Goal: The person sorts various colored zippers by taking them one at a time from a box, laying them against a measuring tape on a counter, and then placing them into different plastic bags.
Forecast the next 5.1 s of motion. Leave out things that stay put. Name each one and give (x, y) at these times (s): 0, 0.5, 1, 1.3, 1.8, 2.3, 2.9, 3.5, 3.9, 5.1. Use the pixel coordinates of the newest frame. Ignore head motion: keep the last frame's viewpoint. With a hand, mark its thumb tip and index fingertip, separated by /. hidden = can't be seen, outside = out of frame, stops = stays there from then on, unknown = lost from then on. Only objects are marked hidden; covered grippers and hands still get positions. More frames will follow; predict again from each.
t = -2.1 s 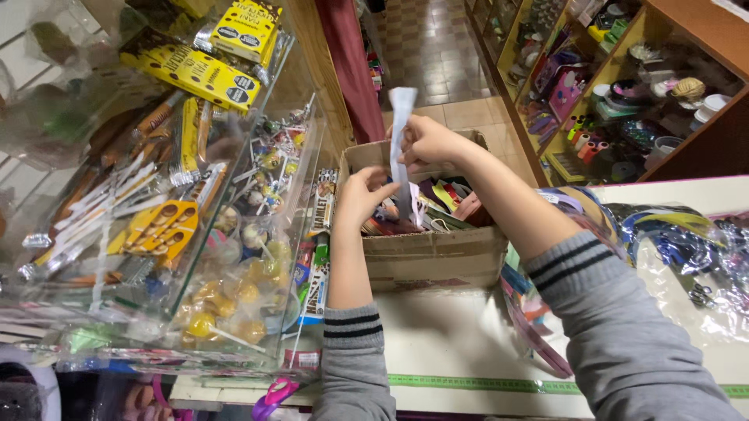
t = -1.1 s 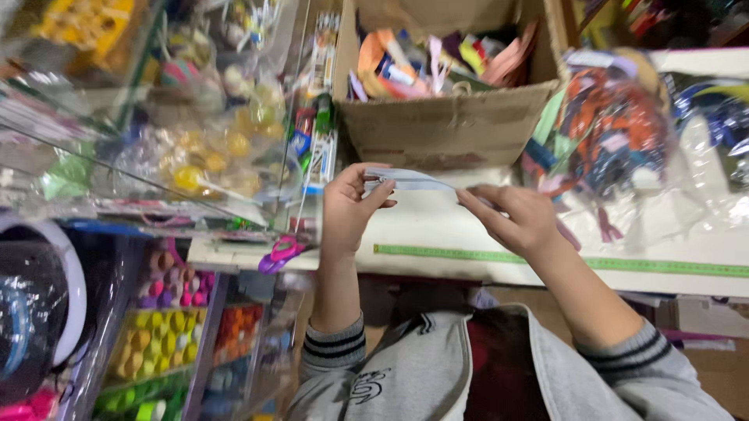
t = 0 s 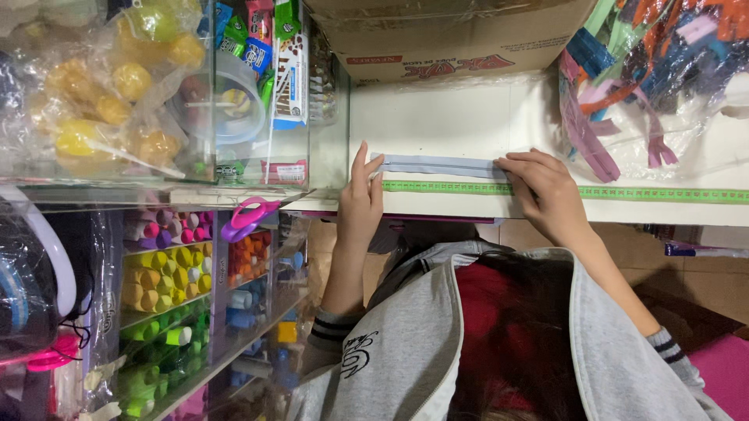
light blue zipper: (442, 166) (446, 165) (442, 164) (440, 166) (436, 158) (437, 161) (433, 165) (438, 166) (440, 164) (454, 116)
left hand: (379, 177)/(366, 145) (387, 162)/(383, 160) (374, 160)/(379, 156) (376, 162)/(381, 158) (397, 177)/(384, 160) (379, 177)/(380, 160) (366, 195)/(349, 161) (367, 192)/(357, 160) (371, 191)/(363, 162) (430, 140)/(426, 142)
right hand: (511, 175)/(498, 162) (511, 172)/(497, 163) (512, 176)/(498, 165) (511, 177)/(501, 170) (511, 176)/(499, 168) (514, 174)/(501, 162) (517, 175)/(498, 162) (518, 177)/(500, 163) (519, 176)/(502, 161) (490, 165)/(492, 163)

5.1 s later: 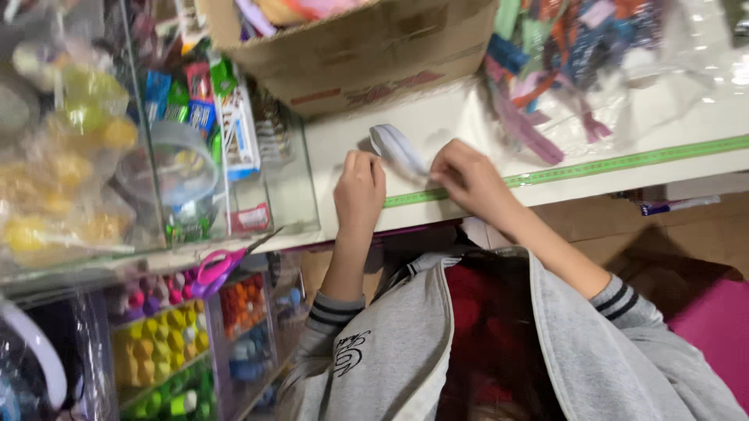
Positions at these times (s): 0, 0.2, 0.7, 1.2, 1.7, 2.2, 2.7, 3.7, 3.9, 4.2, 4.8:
light blue zipper: (389, 140) (477, 146) (637, 64) outside outside stops
dark purple zipper: hidden hidden hidden hidden hidden hidden outside (394, 168) (396, 182) (393, 188) (397, 206)
left hand: (378, 162)/(375, 165) (463, 181)/(460, 186) (575, 217)/(595, 202) (491, 212)/(504, 201) (317, 59)/(324, 48) outside outside (347, 140)/(327, 147) (357, 171)/(336, 162) (361, 193)/(358, 190) (329, 240)/(335, 201)
right hand: (435, 175)/(436, 173) (475, 183)/(482, 176) (610, 93)/(613, 103) (578, 20)/(588, 3) (480, 2)/outside outside outside (433, 190)/(436, 179) (441, 189)/(439, 185) (438, 180)/(431, 183) (458, 198)/(442, 191)

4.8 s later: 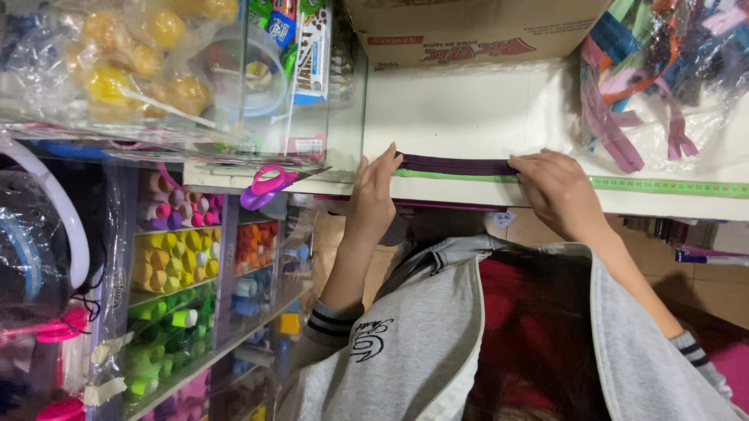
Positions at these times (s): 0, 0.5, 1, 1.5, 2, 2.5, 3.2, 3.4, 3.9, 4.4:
dark purple zipper: (456, 166) (447, 162) (447, 163) (445, 161) (449, 162) (464, 140) outside outside outside hidden
left hand: (377, 186)/(395, 146) (368, 187)/(378, 149) (381, 186)/(381, 153) (385, 185)/(382, 157) (385, 183)/(390, 160) (423, 147)/(425, 148) outside outside outside outside
right hand: (523, 173)/(508, 161) (519, 170)/(507, 156) (523, 175)/(515, 153) (524, 176)/(514, 157) (529, 173)/(517, 158) (512, 161)/(513, 158) outside outside outside outside

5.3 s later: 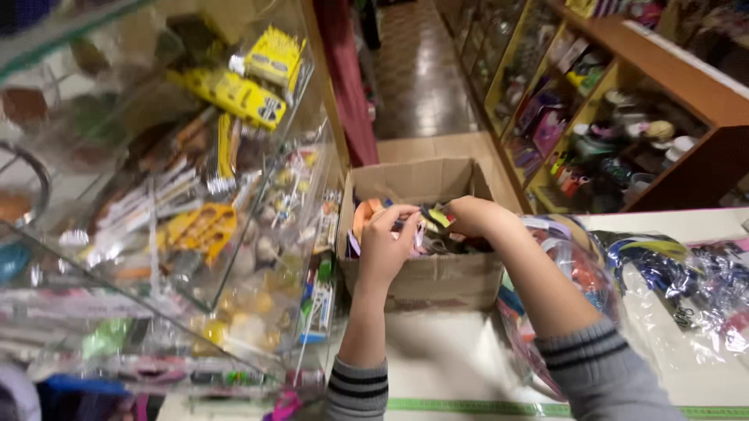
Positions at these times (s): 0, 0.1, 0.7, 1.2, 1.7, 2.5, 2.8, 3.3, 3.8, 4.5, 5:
dark grey zipper: hidden hidden (406, 192) (448, 278) (423, 334) (412, 377) (413, 389) (416, 390) (420, 384) (411, 393) (410, 387)
left hand: (419, 215)/(418, 210) (407, 215)/(405, 210) (395, 213)/(383, 198) (429, 301)/(426, 290) (379, 335)/(369, 320) (409, 382)/(370, 324) (409, 393)/(386, 334) (414, 394)/(395, 338) (416, 387)/(399, 345) (410, 374)/(413, 385) (387, 363)/(391, 372)
right hand: (451, 235)/(454, 226) (436, 236)/(434, 230) (416, 189)/(409, 188) (485, 253)/(492, 231) (475, 336)/(482, 330) (418, 380)/(407, 369) (418, 380)/(418, 381) (420, 381)/(412, 379) (427, 386)/(422, 383) (424, 393)/(411, 388) (435, 418)/(430, 388)

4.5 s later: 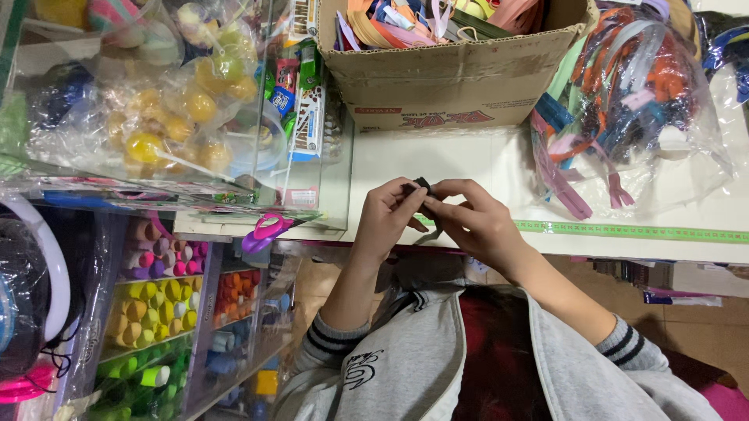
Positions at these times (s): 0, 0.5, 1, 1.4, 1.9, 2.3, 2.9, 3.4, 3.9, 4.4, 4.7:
left hand: (426, 189)/(429, 200) (399, 178)/(404, 188) (357, 212)/(351, 197) (367, 215)/(361, 183) (367, 223)/(362, 194) (368, 216)/(368, 194) (373, 219)/(370, 201) (371, 226)/(368, 205) stops
right hand: (441, 208)/(426, 204) (450, 231)/(447, 203) (463, 196)/(464, 192) (483, 206)/(473, 192) (483, 211)/(473, 197) (490, 215)/(482, 199) stops

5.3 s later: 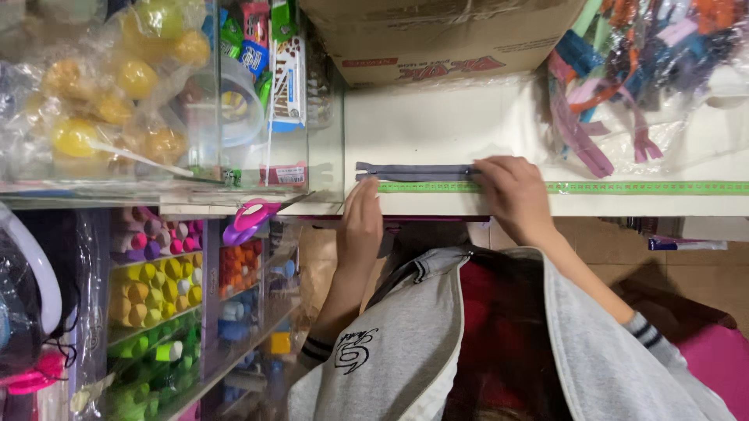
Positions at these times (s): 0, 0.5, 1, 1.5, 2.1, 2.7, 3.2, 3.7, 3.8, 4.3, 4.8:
dark grey zipper: (417, 172) (478, 149) (682, 269) outside outside hidden hidden hidden hidden hidden hidden
left hand: (374, 201)/(378, 180) (450, 157)/(455, 154) (680, 262)/(698, 260) outside outside outside outside (715, 361)/(741, 366) (634, 362)/(656, 365) (403, 126)/(408, 114) outside
right hand: (484, 175)/(476, 165) (486, 176)/(489, 168) (664, 277)/(679, 289) outside outside outside outside (706, 285)/(699, 278) (657, 273)/(651, 268) (581, 237)/(575, 242) (574, 76)/(561, 73)

